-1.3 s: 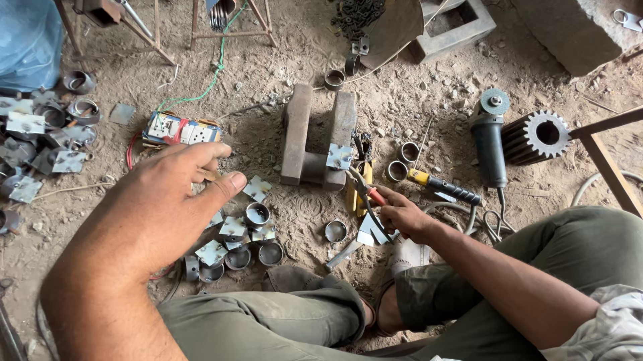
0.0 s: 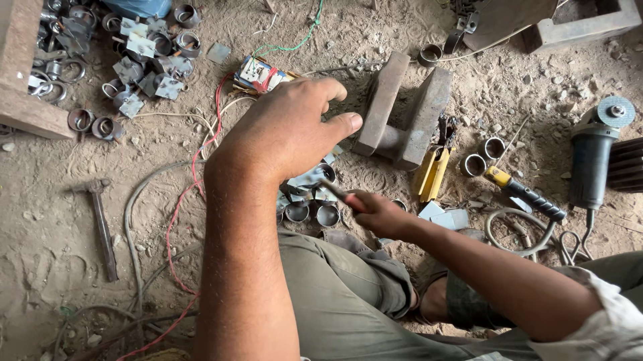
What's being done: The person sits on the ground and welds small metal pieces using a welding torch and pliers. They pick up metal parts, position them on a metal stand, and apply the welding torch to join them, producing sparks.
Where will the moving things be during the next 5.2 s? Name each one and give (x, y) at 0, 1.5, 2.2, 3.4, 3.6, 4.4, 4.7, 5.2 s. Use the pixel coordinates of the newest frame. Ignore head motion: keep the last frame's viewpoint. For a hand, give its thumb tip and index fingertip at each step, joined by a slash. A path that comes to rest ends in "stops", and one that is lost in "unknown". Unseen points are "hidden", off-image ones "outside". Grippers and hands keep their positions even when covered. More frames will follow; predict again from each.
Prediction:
red-handled pliers: (344, 197) (395, 236) (394, 247) stops
ring with welded plate: (306, 179) (295, 171) stops
steel ring: (398, 207) (398, 207) (395, 205) (344, 190) stops
left hand: (356, 120)/(336, 92) (362, 135)/(344, 109) (376, 137)/(362, 102) (364, 137)/(343, 112) (361, 139)/(342, 115) (204, 123)/(214, 93) (210, 215)/(223, 200) (247, 278)/(258, 265)
right hand: (356, 220)/(347, 205) (397, 256)/(389, 234) (404, 212)/(386, 196) (499, 152)/(498, 144) (520, 131)/(512, 128) (516, 129)/(516, 126) (509, 134)/(514, 122) (517, 136)/(515, 125)

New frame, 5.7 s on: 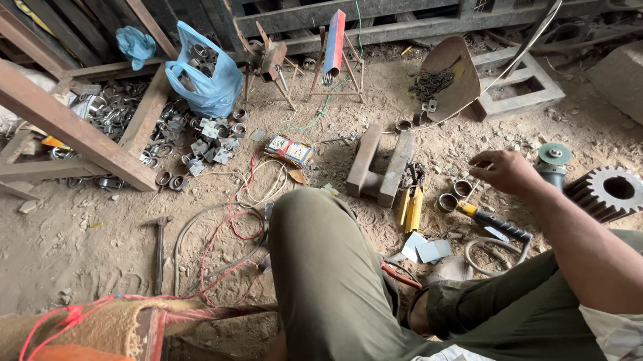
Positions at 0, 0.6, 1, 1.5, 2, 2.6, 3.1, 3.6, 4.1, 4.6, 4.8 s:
steel ring: (404, 126) (404, 126) (404, 126) (404, 126) (404, 126) (404, 126) (404, 126) (404, 126) (409, 127) (454, 91) (462, 97)
dark steel ring with hole: (418, 117) (418, 117) (418, 117) (418, 117) (418, 117) (418, 117) (418, 117) (424, 124) (418, 136) (446, 109) (447, 119)
left hand: (315, 268)/(324, 268) (333, 276)/(343, 275) (299, 282)/(301, 271) (360, 300)/(368, 298) (349, 271)/(352, 265) (406, 155)/(404, 146) (380, 220)/(386, 201) (376, 236)/(380, 223) (378, 238)/(379, 223) (385, 200)/(388, 177) (422, 170)/(405, 130)
right hand: (470, 172)/(472, 164) (443, 175)/(442, 165) (453, 185)/(445, 174) (460, 190)/(448, 183) (454, 188)/(452, 176) (447, 182)/(447, 176) (435, 145)/(434, 147) (424, 131)/(422, 134) (412, 149)/(414, 150) (457, 119)/(453, 125) (466, 136)/(464, 143)

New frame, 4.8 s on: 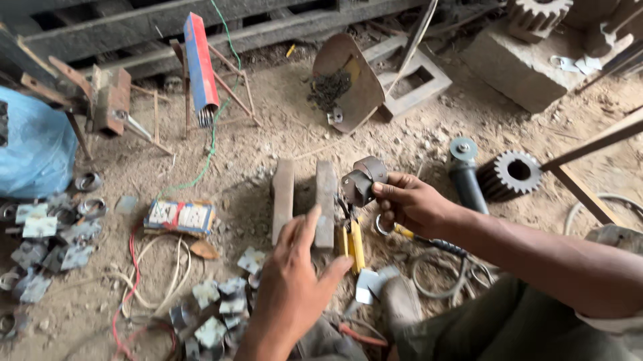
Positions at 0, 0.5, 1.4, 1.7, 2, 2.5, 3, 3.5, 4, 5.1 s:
steel ring: (370, 170) (359, 275) (348, 283) (346, 275) (342, 272) (343, 292) (311, 253) (310, 303) (335, 302) (339, 301)
dark steel ring with hole: (357, 188) (371, 252) (368, 280) (366, 273) (369, 269) (373, 262) (359, 256) (324, 236) (328, 243) (328, 243)
left hand: (347, 265)/(310, 209) (381, 299)/(354, 229) (375, 292)/(363, 259) (375, 288)/(363, 252) (369, 283)/(363, 254) (347, 247)/(357, 280) (329, 241)/(317, 232) (321, 332)/(307, 300) (344, 284)/(319, 250) (330, 307)/(319, 274)
right hand: (378, 185)/(379, 194) (380, 270)/(375, 282) (375, 312)/(360, 258) (380, 303)/(369, 251) (388, 305)/(373, 241) (387, 292)/(369, 236) (363, 273)/(352, 236) (333, 250)/(319, 221) (333, 287)/(324, 280) (379, 294)/(381, 284)

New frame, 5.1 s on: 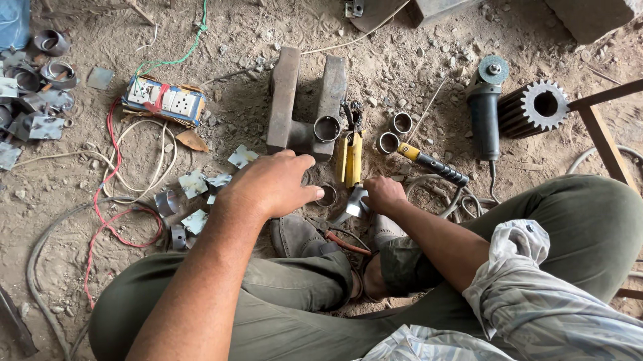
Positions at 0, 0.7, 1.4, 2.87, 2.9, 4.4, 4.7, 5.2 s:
square metal plate: (359, 196) (349, 187) (319, 145) (328, 128) (328, 128) (329, 130) (328, 130) (335, 129)
left hand: (319, 193)/(310, 163) (313, 189)/(298, 167) (311, 145)/(305, 155) (301, 132)/(279, 132) (301, 133)/(279, 132) (299, 133)/(277, 129) (299, 134)/(277, 126) (296, 136)/(273, 122)
right hand: (363, 200)/(367, 192) (353, 180)/(353, 177) (329, 167)/(334, 132) (332, 152)/(336, 127) (332, 151)/(336, 126) (332, 153)/(338, 116) (332, 153)/(338, 115) (342, 178)/(350, 167)

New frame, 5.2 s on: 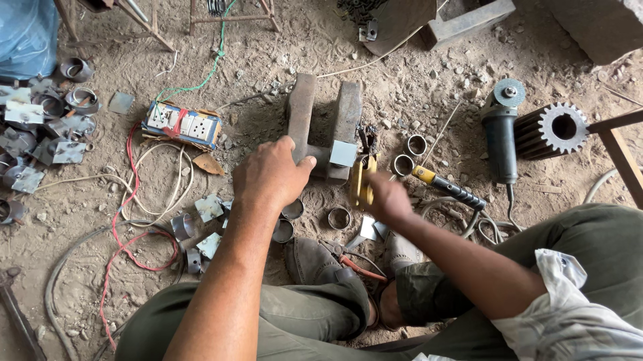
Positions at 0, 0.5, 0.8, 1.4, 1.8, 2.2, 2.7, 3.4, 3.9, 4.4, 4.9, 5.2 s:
red-handled pliers: (352, 263) (353, 258) (362, 245) (347, 176) (338, 155) (304, 122) (299, 115) (300, 116) (303, 116) (307, 115) stops
left hand: (312, 161)/(289, 146) (313, 162)/(290, 149) (313, 164)/(290, 150) (360, 180)/(337, 197) (342, 152)/(344, 166) (314, 131)/(317, 131) (317, 130)/(319, 136) (318, 130)/(322, 138) stops
right hand: (356, 197)/(363, 186) (373, 274)/(368, 248) (358, 249)/(363, 233) (357, 194)/(351, 176) (345, 193)/(336, 163) (362, 158)/(362, 133) (355, 168)/(329, 138) (348, 167)/(352, 146) (352, 170)/(357, 127) stops

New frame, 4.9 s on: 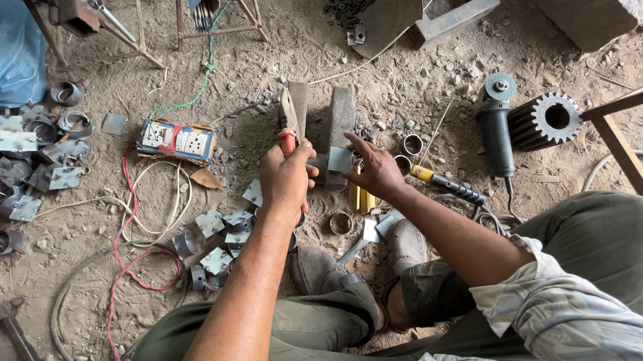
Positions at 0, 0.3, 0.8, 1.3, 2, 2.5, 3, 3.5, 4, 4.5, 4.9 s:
red-handled pliers: (288, 135) (289, 135) (288, 136) (289, 138) (321, 179) (317, 176) (320, 175) stops
yellow and black welding electrode holder: (442, 183) (442, 183) (442, 183) (442, 183) (433, 181) (429, 183) (439, 172) (486, 123) (467, 149) (439, 166) (435, 170)
left hand: (306, 144)/(310, 149) (306, 144)/(311, 152) (307, 146)/(310, 151) (307, 147)/(311, 153) (327, 190)/(315, 195) (320, 189)/(308, 192) (320, 186)/(313, 192) (323, 188)/(315, 190) (316, 189)/(314, 191) (314, 194)/(314, 195) (315, 197)/(314, 197)
right hand: (344, 177)/(347, 131) (344, 177)/(346, 133) (344, 178)/(345, 133) (348, 186)/(356, 130) (420, 185)/(438, 157) (430, 193)/(429, 184) (435, 188)/(437, 172) (487, 131)/(469, 113) (435, 164)/(447, 138) (415, 186)/(423, 163) (412, 189)/(420, 162)

